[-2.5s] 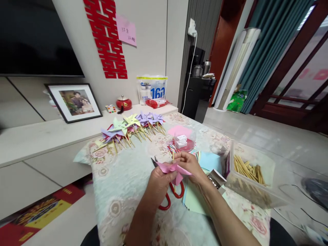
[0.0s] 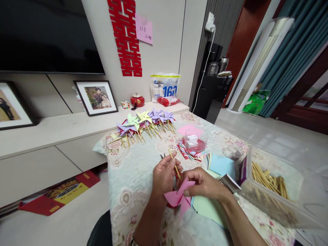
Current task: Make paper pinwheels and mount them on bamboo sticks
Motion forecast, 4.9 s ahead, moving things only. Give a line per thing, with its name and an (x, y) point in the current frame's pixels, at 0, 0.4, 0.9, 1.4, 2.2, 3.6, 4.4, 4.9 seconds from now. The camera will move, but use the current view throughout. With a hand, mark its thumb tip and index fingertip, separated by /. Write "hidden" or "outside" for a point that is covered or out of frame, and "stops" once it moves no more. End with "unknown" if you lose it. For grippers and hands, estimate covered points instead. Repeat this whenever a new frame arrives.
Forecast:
pink paper pinwheel: (180, 195) (194, 180) (197, 175) (199, 174) stops
bamboo stick: (175, 165) (178, 167) (188, 164) (191, 166) stops
left hand: (177, 159)/(175, 154) (182, 162)/(180, 154) (189, 168)/(189, 161) (192, 170)/(194, 164) stops
right hand: (183, 195)/(182, 193) (195, 178)/(194, 179) (200, 167)/(194, 170) (202, 167)/(196, 167) (201, 168)/(196, 167) (202, 167)/(196, 168) stops

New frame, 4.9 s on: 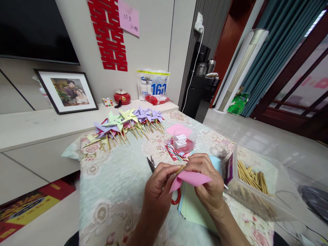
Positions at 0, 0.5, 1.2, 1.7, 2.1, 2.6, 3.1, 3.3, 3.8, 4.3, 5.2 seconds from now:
pink paper pinwheel: (188, 178) (186, 181) (188, 180) (187, 179) (188, 179) (186, 177) (188, 180) (188, 180) (184, 179) (178, 175) (177, 172)
left hand: (178, 176)/(183, 169) (174, 172)/(178, 165) (178, 176)/(183, 169) (178, 175)/(183, 167) (176, 177)/(184, 167) (171, 181)/(183, 172) (173, 183)/(184, 174) (172, 184)/(185, 173) (171, 180)/(183, 175) (174, 179)/(179, 184) (182, 183)/(179, 180)
right hand: (192, 170)/(184, 173) (188, 173)/(182, 175) (190, 172)/(184, 173) (190, 171)/(184, 173) (189, 171)/(184, 173) (189, 171)/(183, 169) (191, 173)/(184, 174) (192, 173)/(186, 174) (186, 176)/(182, 173) (182, 173)/(181, 169) (188, 166)/(179, 162)

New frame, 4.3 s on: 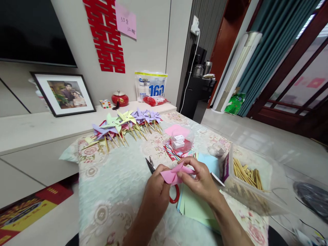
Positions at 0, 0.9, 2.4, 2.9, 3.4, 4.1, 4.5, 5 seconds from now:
pink paper pinwheel: (176, 174) (175, 171) (167, 161) (153, 154) (158, 151) (151, 156) (156, 149) (156, 155)
bamboo stick: hidden hidden (166, 192) (158, 180) (163, 178) (158, 184) (167, 167) (171, 164)
left hand: (172, 178)/(177, 183) (180, 181)/(177, 179) (173, 171)/(168, 166) (158, 164)/(153, 161) (162, 166)/(142, 155) (154, 164)/(153, 166) (145, 164)/(145, 156) (148, 165)/(148, 154)
right hand: (180, 172)/(178, 168) (186, 165)/(177, 162) (176, 168)/(173, 161) (157, 192)/(162, 196) (159, 188)/(165, 192) (157, 196)/(161, 198) (170, 175)/(174, 183) (181, 170)/(179, 174)

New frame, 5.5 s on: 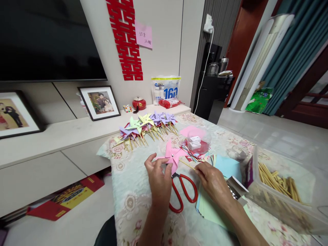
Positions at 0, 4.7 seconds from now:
pink paper pinwheel: (173, 156) (130, 129)
bamboo stick: (188, 165) (138, 140)
right hand: (198, 170)/(196, 175) (141, 142)/(140, 145)

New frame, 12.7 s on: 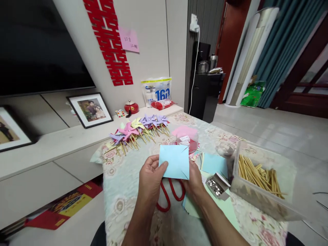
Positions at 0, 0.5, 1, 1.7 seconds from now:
light blue paper square: (174, 162) (169, 167) stops
left hand: (170, 161)/(163, 159) (165, 165)/(159, 162) (171, 169)/(167, 166) (171, 169)/(170, 164)
right hand: (179, 157)/(175, 159) (173, 164)/(175, 157) stops

